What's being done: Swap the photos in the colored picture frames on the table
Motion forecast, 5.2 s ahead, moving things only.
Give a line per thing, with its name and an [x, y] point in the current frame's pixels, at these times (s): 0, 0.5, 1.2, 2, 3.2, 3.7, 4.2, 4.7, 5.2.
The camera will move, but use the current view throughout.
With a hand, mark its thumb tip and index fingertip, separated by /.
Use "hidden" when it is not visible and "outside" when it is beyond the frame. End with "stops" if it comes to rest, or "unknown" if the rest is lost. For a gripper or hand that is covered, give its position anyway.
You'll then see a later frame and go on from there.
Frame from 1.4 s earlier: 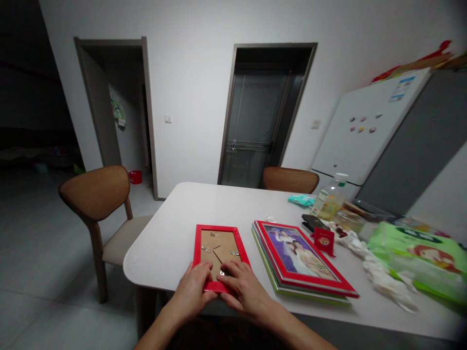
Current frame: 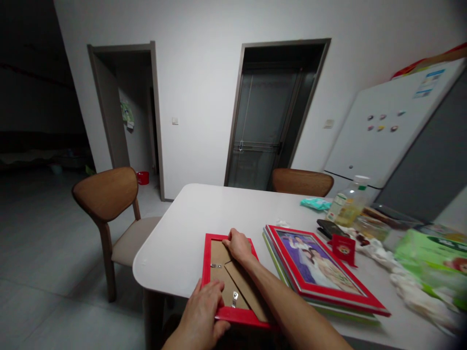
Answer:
red picture frame: [233, 276] [238, 278] [244, 236] [323, 258] hidden [246, 220] [246, 220] [246, 220] [245, 236]
red picture frame: [318, 264] [318, 264] [318, 264] [325, 288] hidden [242, 219] stops
photo of couple in red dress and dark suit: hidden hidden hidden [326, 257] hidden [252, 217] [252, 217] [252, 217] [249, 235]
green picture frame: [332, 314] [332, 314] [332, 314] [337, 306] hidden [230, 237] stops
left hand: [223, 325]/[225, 285] [225, 331]/[228, 289] [254, 259]/[248, 249] [311, 278]/[295, 254] [213, 241]/[210, 222] [273, 236]/[246, 188] [237, 200]/[248, 232] [235, 221]/[241, 245] [238, 245]/[238, 242]
right hand: [225, 239]/[229, 239] [231, 239]/[233, 241] [266, 250]/[260, 245] [341, 253]/[334, 246] unknown

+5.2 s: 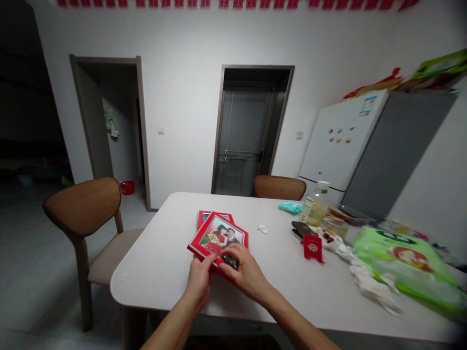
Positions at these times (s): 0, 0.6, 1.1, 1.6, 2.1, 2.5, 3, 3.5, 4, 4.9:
red picture frame: [219, 242] [239, 305] [228, 294] [228, 291] [228, 292] [226, 283] stops
brown backing board with stand: hidden [239, 303] [228, 294] [228, 290] [228, 290] [225, 283] [222, 279] [222, 283] [220, 285] [221, 279]
left hand: [216, 252]/[217, 249] outside/[265, 320] [244, 338]/[251, 319] [221, 334]/[218, 291] [224, 348]/[212, 290] [221, 334]/[212, 290] [220, 332]/[212, 293] [222, 335]/[212, 290] [224, 337]/[211, 292] [214, 327]/[206, 282]
right hand: [224, 262]/[223, 251] [263, 266]/[260, 252] [248, 277]/[243, 261] [247, 284]/[239, 268] [246, 277]/[238, 269] [237, 295]/[226, 276] [219, 297]/[215, 290] [207, 269]/[206, 271] [220, 257]/[219, 256] [229, 284]/[223, 271]

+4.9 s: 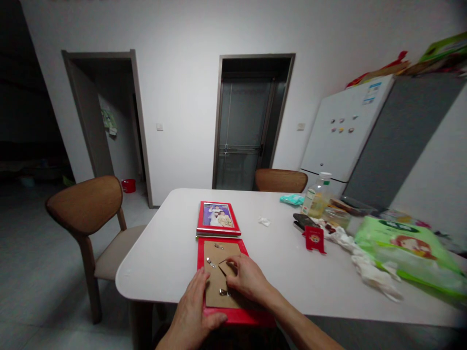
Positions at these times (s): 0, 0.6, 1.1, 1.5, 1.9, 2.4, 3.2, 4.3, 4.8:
brown backing board with stand: [224, 272] [176, 271] [176, 272] [167, 272] stops
photo of couple in red dress and dark suit: hidden [227, 277] [233, 277] [231, 271] [203, 264] [204, 274] [198, 271] [242, 274] [236, 273]
left hand: [218, 318]/[209, 275] [162, 272]/[161, 257] [160, 272]/[160, 256] [230, 305]/[226, 269] [200, 279]/[196, 254] [185, 293]/[180, 276] [203, 304]/[210, 271] [216, 301]/[216, 275] [221, 314]/[225, 290]
right hand: [232, 276]/[226, 264] [238, 266]/[236, 254] [253, 267]/[251, 248] [246, 261]/[249, 240] [252, 264]/[251, 246] [254, 266]/[251, 252] [213, 262]/[214, 242] [250, 258]/[246, 254] [246, 258]/[243, 252]

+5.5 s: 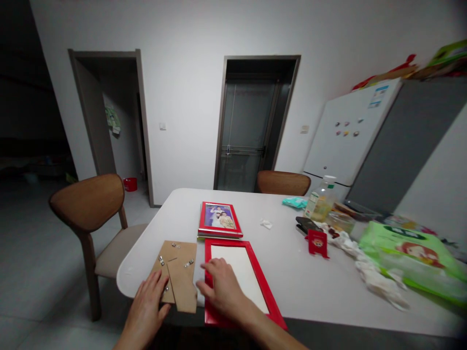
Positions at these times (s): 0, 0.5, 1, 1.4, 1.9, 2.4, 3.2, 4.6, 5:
brown backing board with stand: [173, 273] [173, 271] [231, 276] [234, 277] [234, 278] [236, 280] [234, 277] [230, 279] [230, 279]
left hand: [161, 302]/[167, 276] [166, 293]/[168, 274] [224, 308]/[227, 284] [229, 313]/[228, 292] [231, 333]/[227, 294] [232, 334]/[226, 295] [231, 329]/[225, 294] [229, 334]/[225, 292] [227, 335]/[222, 291]
right hand: [201, 281]/[202, 267] [179, 294]/[180, 268] [254, 297]/[242, 280] [248, 300]/[236, 281] [244, 270]/[244, 273] [248, 276]/[246, 278] [240, 324]/[231, 309] [222, 260]/[216, 257] [222, 245]/[224, 247]

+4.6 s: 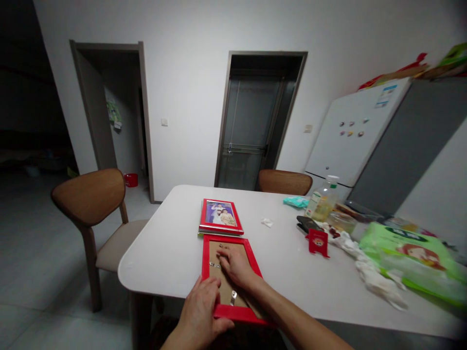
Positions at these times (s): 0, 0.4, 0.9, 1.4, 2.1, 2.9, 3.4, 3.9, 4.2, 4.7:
red picture frame: [232, 275] [231, 278] [233, 281] [247, 263] [287, 256] stops
red picture frame: [220, 215] [220, 215] [220, 215] [220, 215] [220, 215] [220, 217] [227, 245] [235, 280] [230, 278] [229, 278]
photo of couple in red dress and dark suit: hidden hidden hidden [251, 258] [288, 255] stops
purple wedding photo: [220, 214] [220, 214] [220, 214] [220, 214] [220, 214] [220, 215] [229, 247] hidden hidden hidden
left hand: [228, 328]/[224, 287] [226, 329]/[222, 286] [232, 321]/[239, 306] [255, 281]/[245, 270] [282, 280]/[274, 262] [227, 246]/[221, 241] [222, 252]/[218, 240] [241, 321]/[256, 306] [240, 324]/[252, 308] [217, 324]/[220, 294]
right hand: [222, 256]/[216, 254] [222, 242]/[224, 243] [231, 248]/[229, 251] [260, 272]/[250, 261] [307, 252]/[305, 248] [228, 235]/[226, 227] [242, 241]/[239, 228] [256, 265]/[248, 256] [251, 268]/[245, 254] [246, 264]/[242, 265]

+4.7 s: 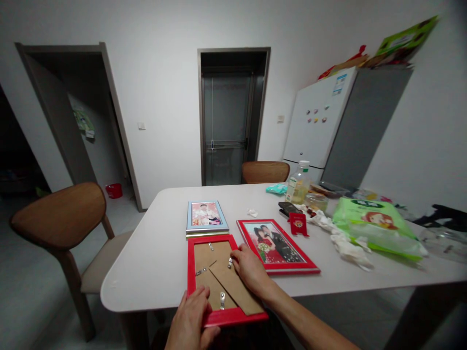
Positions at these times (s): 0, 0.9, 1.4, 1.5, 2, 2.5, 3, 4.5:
brown backing board with stand: [220, 275] [217, 276] [218, 278] [218, 278] [219, 278] [217, 274] [201, 268] [149, 271]
right hand: [235, 260]/[232, 261] [203, 271]/[200, 269] [209, 255]/[209, 253] [212, 252]/[213, 250] [212, 254]/[210, 243] [225, 282]/[218, 269] [210, 273]/[204, 256] [240, 256]/[238, 239]

